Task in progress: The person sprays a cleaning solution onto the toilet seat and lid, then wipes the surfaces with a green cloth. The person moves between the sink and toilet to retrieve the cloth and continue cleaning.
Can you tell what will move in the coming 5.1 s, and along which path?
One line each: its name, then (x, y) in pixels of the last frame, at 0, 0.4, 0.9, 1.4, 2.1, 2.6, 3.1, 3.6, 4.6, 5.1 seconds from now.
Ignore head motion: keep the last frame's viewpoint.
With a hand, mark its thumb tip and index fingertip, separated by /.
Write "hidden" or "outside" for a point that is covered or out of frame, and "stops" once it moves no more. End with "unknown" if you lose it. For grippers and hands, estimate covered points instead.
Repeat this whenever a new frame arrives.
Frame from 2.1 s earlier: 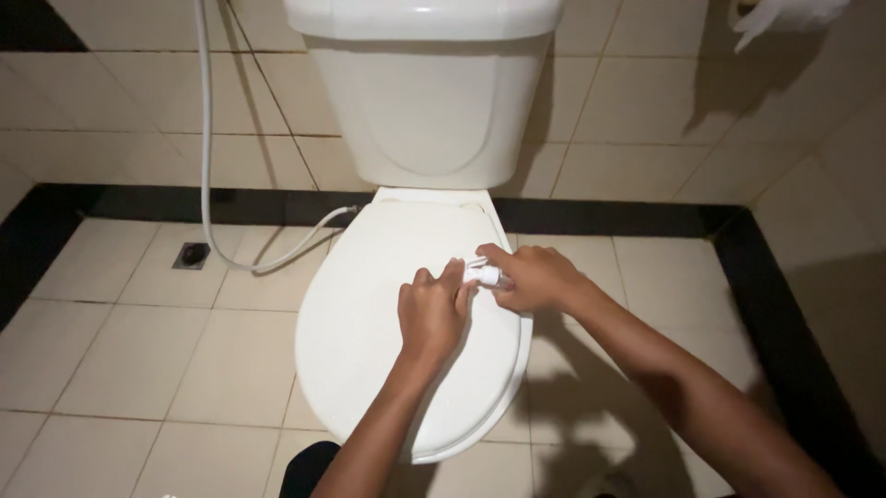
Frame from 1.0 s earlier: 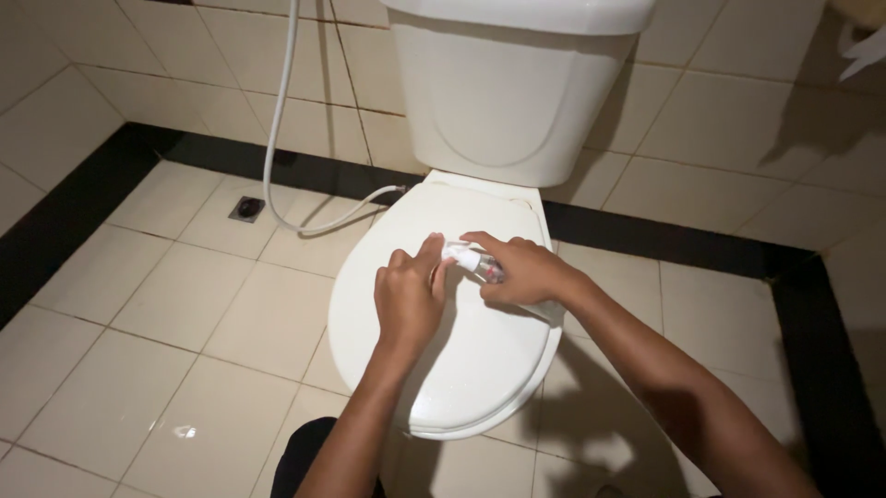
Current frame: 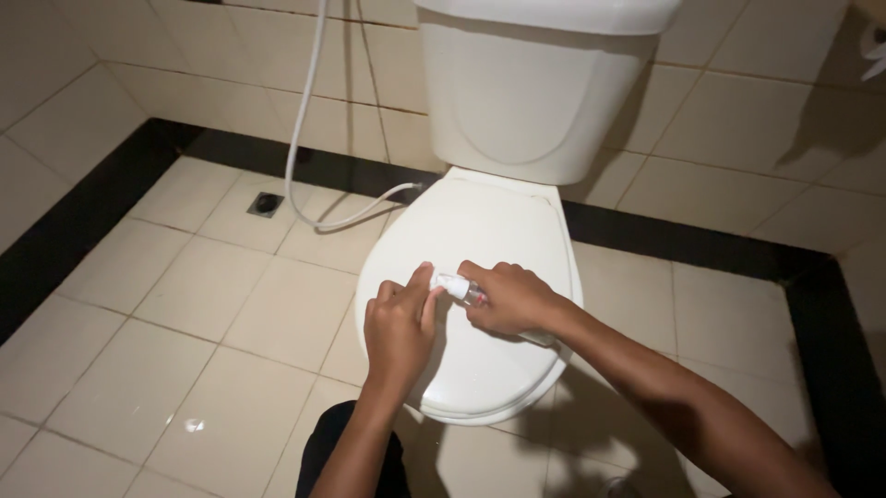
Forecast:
clear spray bottle with white trigger: (480, 297) (449, 314) (445, 327) (487, 317) (533, 306) (564, 314) (603, 331) (599, 341) (533, 304) (549, 303)
left hand: (439, 293)/(429, 266) (405, 315)/(393, 287) (401, 330)/(389, 302) (445, 314)/(435, 285) (493, 300)/(485, 273) (529, 305)/(523, 279) (564, 321)/(560, 293) (560, 330)/(556, 300) (496, 301)/(486, 272) (512, 303)/(504, 275)
right hand: (474, 313)/(465, 288) (440, 329)/(433, 294) (436, 343)/(425, 304) (483, 328)/(474, 300) (530, 315)/(520, 288) (558, 324)/(557, 309) (588, 342)/(585, 321) (578, 347)/(573, 316) (517, 319)/(512, 279) (535, 317)/(535, 291)

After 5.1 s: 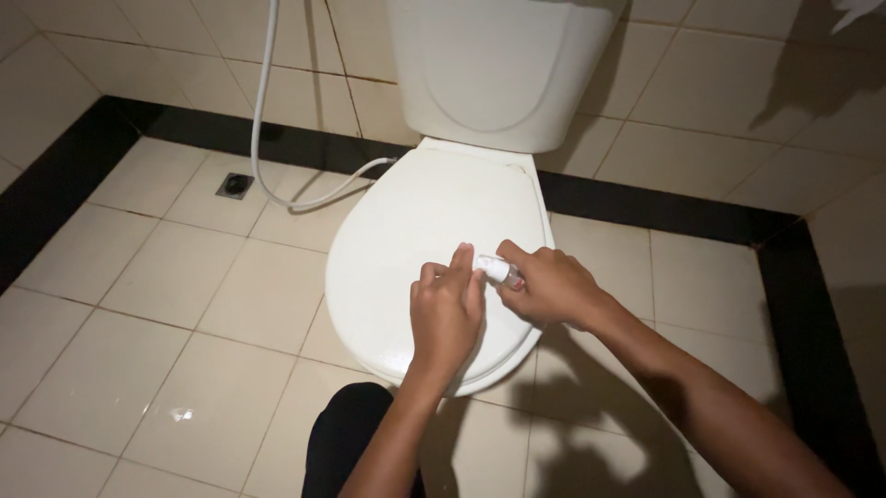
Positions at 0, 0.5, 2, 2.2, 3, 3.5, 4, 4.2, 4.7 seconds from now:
clear spray bottle with white trigger: (515, 277) (509, 270) (453, 339) (444, 353) (414, 394) (431, 368) (486, 330) (512, 321) (550, 320)
left hand: (478, 278)/(470, 250) (474, 273)/(463, 247) (409, 361)/(384, 336) (398, 375)/(371, 352) (364, 464)/(338, 407) (379, 428)/(357, 377) (433, 359)/(418, 317) (463, 347)/(448, 305) (504, 339)/(490, 297)
right hand: (502, 291)/(503, 266) (491, 281)/(497, 258) (434, 368)/(419, 329) (424, 379)/(417, 341) (401, 417)/(402, 385) (420, 392)/(412, 357) (463, 356)/(454, 306) (492, 342)/(498, 316) (519, 335)/(518, 305)

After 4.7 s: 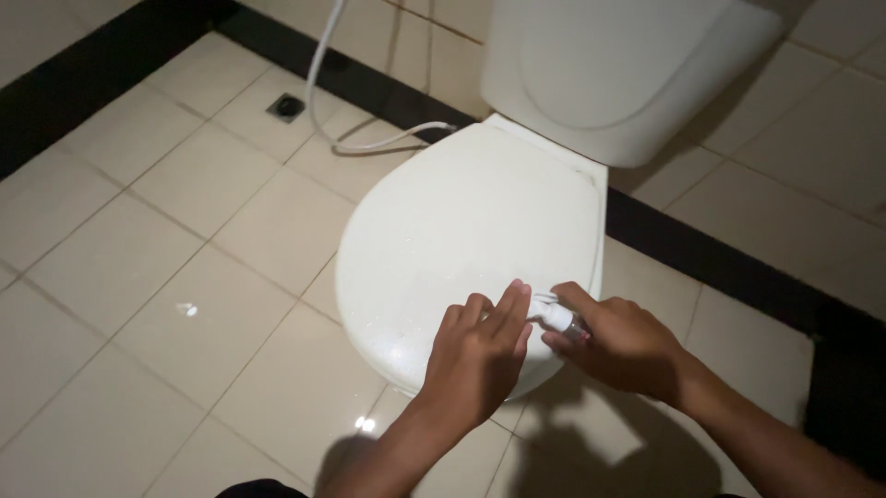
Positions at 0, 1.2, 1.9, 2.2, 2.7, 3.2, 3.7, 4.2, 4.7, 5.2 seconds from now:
clear spray bottle with white trigger: (579, 331) (578, 404) (499, 387) (468, 386) (439, 405) (435, 404) (473, 390) (519, 377) (541, 361) (570, 362)
left hand: (525, 335)/(524, 289) (532, 392)/(533, 352) (445, 380)/(449, 344) (416, 378)/(417, 338) (386, 398)/(385, 361) (381, 400)/(374, 362) (423, 380)/(423, 344) (469, 365)/(473, 328) (495, 346)/(501, 313) (531, 344)/(536, 312)
right hand: (541, 336)/(548, 306) (540, 405)/(545, 353) (471, 397)/(482, 348) (441, 393)/(460, 368) (413, 411)/(429, 385) (406, 415)/(420, 380) (449, 399)/(449, 341) (491, 383)/(500, 337) (516, 362)/(526, 337) (548, 365)/(559, 343)

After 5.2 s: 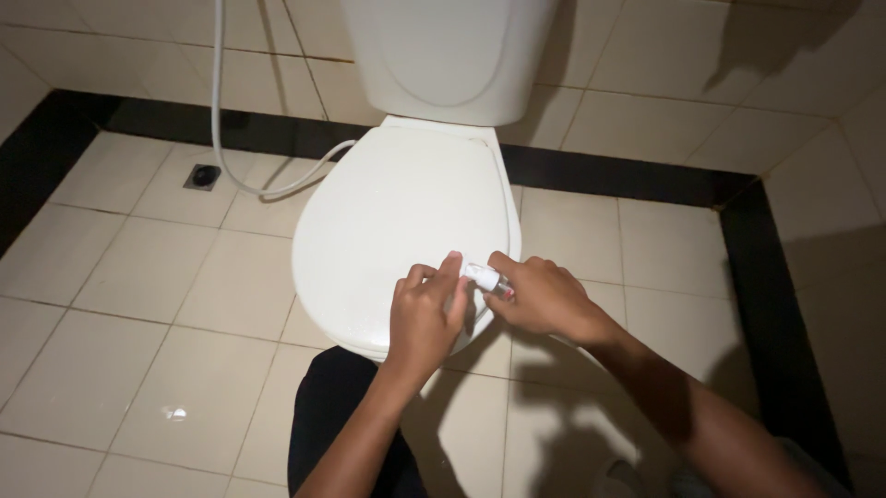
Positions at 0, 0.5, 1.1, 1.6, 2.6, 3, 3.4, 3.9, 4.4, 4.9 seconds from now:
clear spray bottle with white trigger: (504, 288) (532, 296) (498, 304) (475, 303) (502, 262) (505, 254) (509, 254) (508, 258) (484, 266) (448, 257)
left hand: (464, 285)/(459, 256) (489, 292)/(484, 264) (454, 316)/(442, 284) (427, 322)/(417, 291) (465, 260)/(458, 235) (470, 255)/(465, 223) (476, 250)/(471, 224) (471, 261)/(467, 234) (444, 276)/(434, 247) (414, 265)/(402, 237)
right hand: (487, 298)/(493, 277) (518, 310)/(519, 289) (478, 320)/(469, 289) (453, 324)/(434, 274) (488, 271)/(493, 253) (488, 264)/(489, 217) (492, 264)/(496, 239) (489, 269)/(495, 245) (469, 278)/(468, 253) (431, 269)/(433, 244)

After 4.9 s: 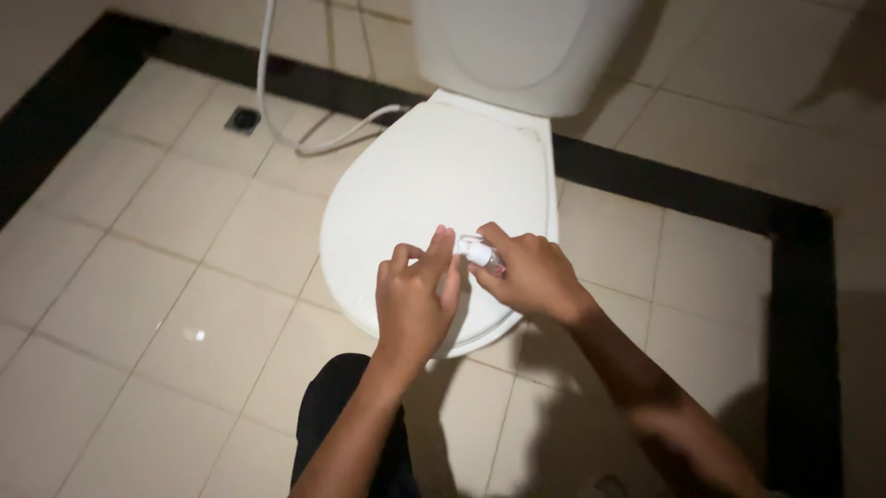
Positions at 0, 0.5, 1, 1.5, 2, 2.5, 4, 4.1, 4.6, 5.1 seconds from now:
clear spray bottle with white trigger: (494, 261) (439, 283) (257, 263) outside outside hidden hidden hidden hidden hidden
left hand: (458, 265)/(450, 233) (342, 265)/(328, 230) unknown
right hand: (474, 270)/(479, 243) (385, 271)/(383, 224) outside unknown

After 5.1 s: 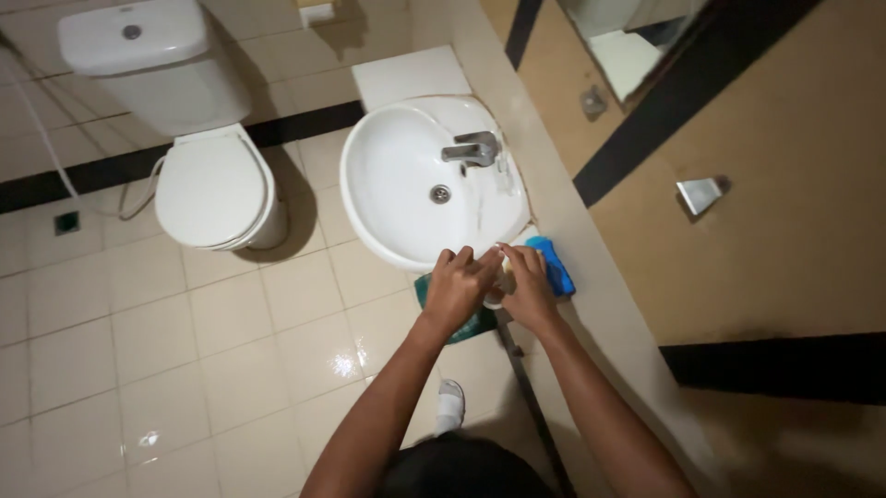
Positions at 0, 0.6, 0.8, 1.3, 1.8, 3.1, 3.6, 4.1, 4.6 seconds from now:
clear spray bottle with white trigger: (497, 281) (513, 272) (511, 272) (510, 266) (490, 258) stops
left hand: (491, 287)/(497, 254) (493, 277)/(510, 251) (493, 277)/(510, 255) (489, 278)/(511, 253) (482, 291)/(495, 252) (449, 333)/(443, 293) (438, 309)/(431, 281) (431, 300)/(424, 288) (431, 303)/(429, 291)
right hand: (497, 291)/(498, 245) (504, 278)/(502, 243) (503, 274)/(502, 242) (507, 274)/(504, 238) (506, 283)/(511, 236) (462, 329)/(454, 288) (455, 316)/(450, 287) (448, 305)/(438, 275) (449, 299)/(435, 276)

